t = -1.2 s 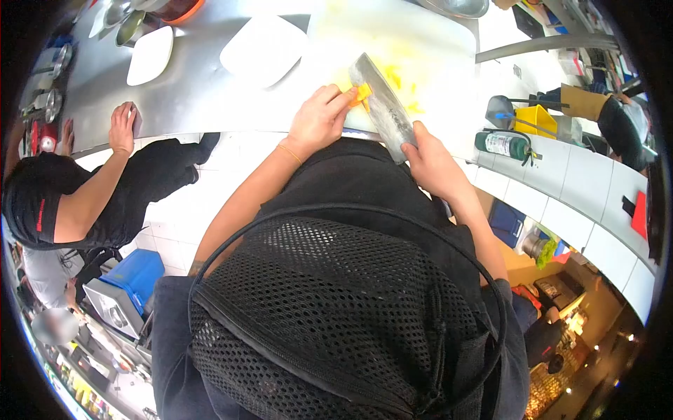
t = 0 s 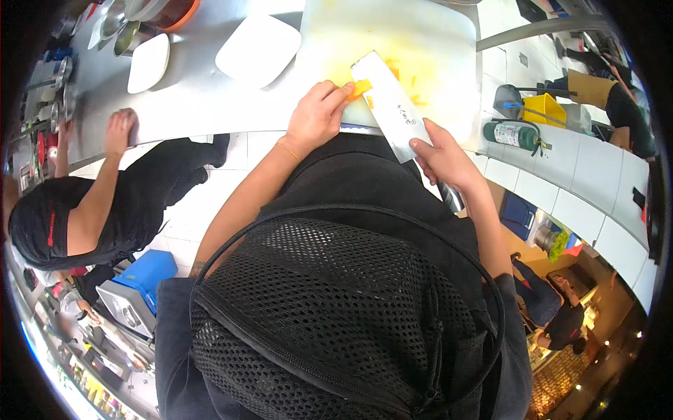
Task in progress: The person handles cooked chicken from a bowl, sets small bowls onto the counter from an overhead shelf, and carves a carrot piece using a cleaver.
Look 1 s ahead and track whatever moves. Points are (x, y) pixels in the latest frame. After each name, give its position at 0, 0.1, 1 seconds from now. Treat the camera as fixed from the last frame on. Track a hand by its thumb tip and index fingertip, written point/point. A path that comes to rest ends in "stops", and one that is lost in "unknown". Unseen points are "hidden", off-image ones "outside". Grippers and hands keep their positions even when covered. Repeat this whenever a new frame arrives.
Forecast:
right hand: (412, 138)/(409, 129) (409, 136)/(404, 126) (415, 142)/(420, 137)

